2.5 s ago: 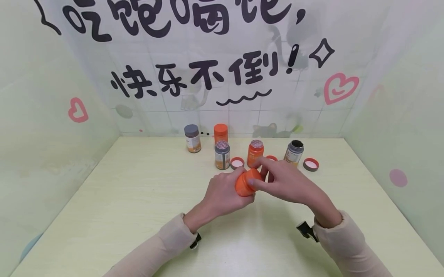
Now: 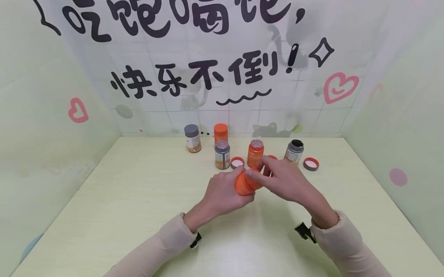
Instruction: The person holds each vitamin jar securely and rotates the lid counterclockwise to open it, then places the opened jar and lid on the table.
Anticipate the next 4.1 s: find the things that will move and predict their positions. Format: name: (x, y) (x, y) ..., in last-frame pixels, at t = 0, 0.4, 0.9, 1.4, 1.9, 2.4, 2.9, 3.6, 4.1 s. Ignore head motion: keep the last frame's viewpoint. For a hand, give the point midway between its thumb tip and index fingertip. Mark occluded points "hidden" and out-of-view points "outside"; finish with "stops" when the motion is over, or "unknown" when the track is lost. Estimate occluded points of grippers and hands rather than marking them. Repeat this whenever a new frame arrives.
orange jar lid: (253, 178) (254, 178) (254, 177) (255, 179) (255, 178) (256, 178) (256, 178) (271, 173) (294, 164)
right hand: (245, 175) (246, 178) (244, 178) (247, 180) (245, 178) (246, 179) (247, 181) (262, 175) (285, 167)

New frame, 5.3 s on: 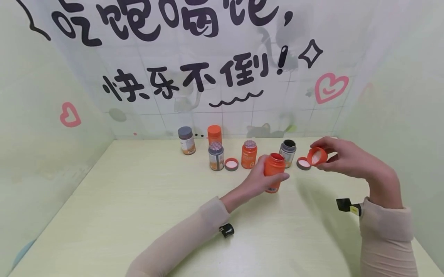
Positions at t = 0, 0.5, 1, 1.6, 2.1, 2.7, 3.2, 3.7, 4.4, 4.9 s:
orange vitamin jar: (273, 172) (292, 174) (293, 175) (294, 175) (288, 176) stops
orange jar lid: (317, 156) (321, 156) (323, 158) (316, 170) (314, 175) (311, 179) stops
left hand: (275, 166) (294, 170) (293, 172) (291, 172) (279, 169) (227, 151) (191, 128) (173, 131) (174, 133) (178, 135)
right hand: (307, 158) (310, 157) (312, 159) (308, 170) (305, 174) (303, 178) (303, 181) (302, 180) (313, 162) (300, 159)

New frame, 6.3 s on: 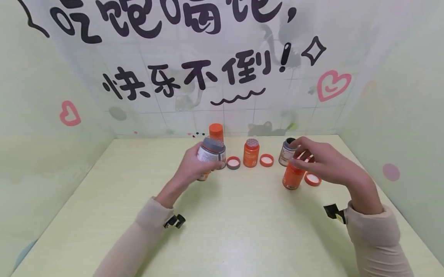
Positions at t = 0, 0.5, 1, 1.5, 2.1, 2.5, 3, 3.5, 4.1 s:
white-labelled vitamin jar with gray lid: (209, 158) (235, 174) (241, 177) (244, 178) stops
left hand: (212, 155) (238, 175) (242, 180) (240, 182) (237, 182) (240, 181) (243, 184) stops
right hand: (283, 159) (257, 156) (235, 165) (231, 170) (230, 170) (230, 169) (231, 171) stops

